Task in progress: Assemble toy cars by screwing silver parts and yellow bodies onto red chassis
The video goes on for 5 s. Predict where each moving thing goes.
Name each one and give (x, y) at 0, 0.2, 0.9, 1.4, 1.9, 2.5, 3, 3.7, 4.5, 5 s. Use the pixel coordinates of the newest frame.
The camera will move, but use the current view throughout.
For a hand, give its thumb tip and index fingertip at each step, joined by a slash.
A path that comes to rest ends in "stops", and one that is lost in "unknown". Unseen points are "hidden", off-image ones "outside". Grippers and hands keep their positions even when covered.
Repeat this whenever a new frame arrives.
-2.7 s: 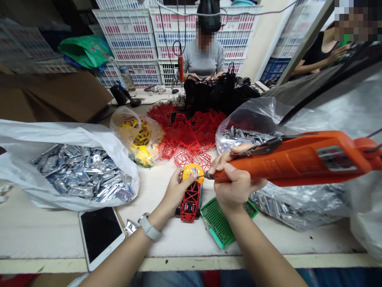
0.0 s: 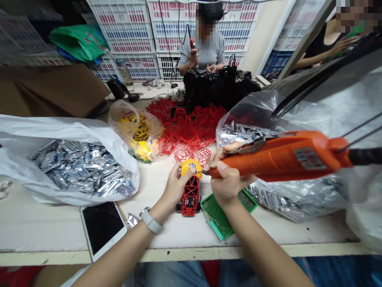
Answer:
orange electric screwdriver: (275, 158) (289, 161) (264, 176) (264, 175) (282, 169) (268, 132) (268, 133) (291, 130) (280, 130) (280, 130)
left hand: (197, 168)/(191, 167) (198, 168)/(192, 168) (198, 168)/(192, 168) (198, 168)/(192, 168) (198, 168)/(192, 169) (198, 168)/(193, 168) (198, 167)/(192, 168) (186, 162)/(190, 170) (192, 164)/(190, 174) (192, 164)/(191, 173)
right hand: (214, 159)/(215, 149) (230, 172)/(237, 162) (220, 189)/(225, 178) (221, 187)/(225, 176) (229, 183)/(234, 170) (216, 144)/(222, 135) (217, 143)/(218, 137) (238, 146)/(242, 134) (233, 145)/(235, 134) (232, 145)/(235, 133)

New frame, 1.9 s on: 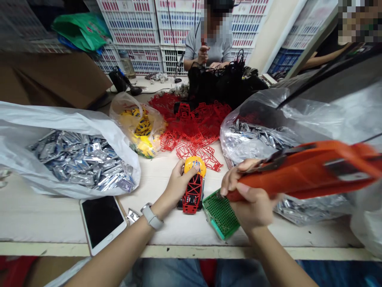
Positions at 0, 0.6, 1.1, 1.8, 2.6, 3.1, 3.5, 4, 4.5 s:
orange electric screwdriver: (295, 171) (283, 131) (283, 132) (312, 129) (298, 128) (297, 128) (304, 141) (312, 158) (286, 181)
left hand: (201, 165)/(194, 166) (202, 165)/(195, 165) (202, 165)/(195, 165) (188, 159)/(192, 167) (195, 161)/(193, 171) (195, 161)/(193, 170) (195, 161)/(190, 172) (193, 160)/(191, 170) (192, 160)/(192, 171)
right hand: (235, 183)/(242, 170) (224, 142)/(231, 132) (225, 140)/(226, 134) (249, 144)/(254, 132) (242, 143)/(246, 131) (242, 143)/(245, 131) unknown

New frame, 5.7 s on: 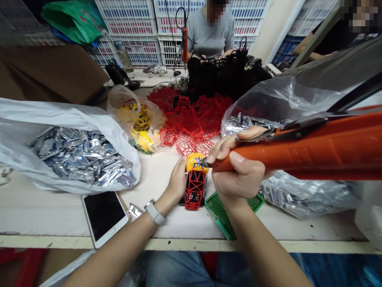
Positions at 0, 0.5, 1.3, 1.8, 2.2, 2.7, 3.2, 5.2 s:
orange electric screwdriver: (304, 149) (293, 152) (291, 145) (297, 140) (302, 140) (304, 142) (281, 124) (322, 117)
left hand: (186, 155)/(192, 163) (185, 156)/(193, 163) (185, 156)/(191, 164) (198, 165)/(201, 159) (200, 166)/(203, 162) (200, 167)/(203, 165) (207, 180)/(205, 161) unknown
right hand: (230, 148)/(242, 139) (222, 151)/(233, 141) (223, 152)/(236, 143) (236, 149)/(247, 135) (242, 145)/(253, 134) (250, 139)/(249, 136) (225, 143)/(231, 134) unknown

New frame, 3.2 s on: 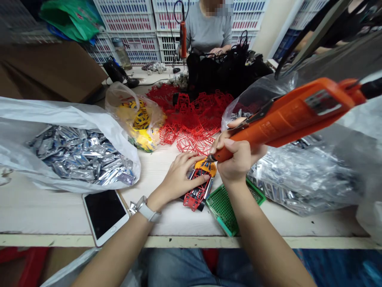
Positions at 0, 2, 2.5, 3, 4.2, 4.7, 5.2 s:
orange electric screwdriver: (284, 120) (335, 109) stops
red and yellow toy car: (199, 186) hidden hidden (217, 170) (205, 170) (202, 165) (199, 160)
small yellow and blue roof piece: hidden hidden hidden (218, 162) (214, 156) (208, 160) (211, 160)

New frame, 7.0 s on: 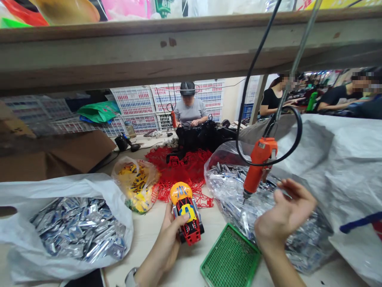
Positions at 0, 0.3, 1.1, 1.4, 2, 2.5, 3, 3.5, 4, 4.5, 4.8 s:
orange electric screwdriver: (258, 166) (258, 168) (241, 217) (239, 218) (239, 219) (252, 200) (248, 200) (247, 201) (244, 219) (241, 226) (248, 223)
red and yellow toy car: (186, 213) (188, 215) (198, 223) stops
small yellow and blue roof piece: (187, 213) (190, 216) (201, 224) stops
left hand: (189, 212)/(180, 199) (192, 215)/(183, 202) (204, 224)/(195, 210) (203, 224)/(195, 209) (204, 224)/(195, 210) (203, 225)/(194, 212) (202, 225)/(194, 212) (203, 227)/(192, 215) stops
right hand: (275, 189)/(285, 180) (267, 173)/(249, 173) (216, 230)/(215, 220) (212, 232)/(212, 225) (216, 233)/(214, 223) (228, 201)/(225, 194) (220, 204)/(218, 195) (215, 207)/(215, 198) (223, 236)/(217, 225) (216, 245)/(212, 231) (233, 229)/(226, 218)

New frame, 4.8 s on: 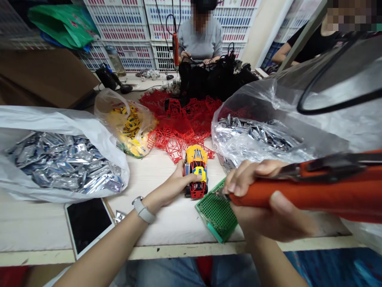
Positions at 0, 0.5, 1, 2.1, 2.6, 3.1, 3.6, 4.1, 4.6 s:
orange electric screwdriver: (316, 187) (306, 172) (307, 173) (275, 185) (276, 184) (301, 179) (288, 171) (290, 174) (287, 172)
left hand: (202, 177)/(193, 163) (202, 175)/(193, 163) (202, 177)/(193, 164) (203, 176)/(193, 163) (205, 175)/(193, 162) (196, 161)/(193, 162) stops
right hand: (266, 188)/(254, 173) (255, 171)/(251, 162) (247, 174)/(247, 164) (229, 197)/(222, 182) (229, 194)/(223, 181) (276, 174)/(264, 164) (253, 161)/(242, 153) (245, 167)/(239, 158) (233, 166)/(232, 160)

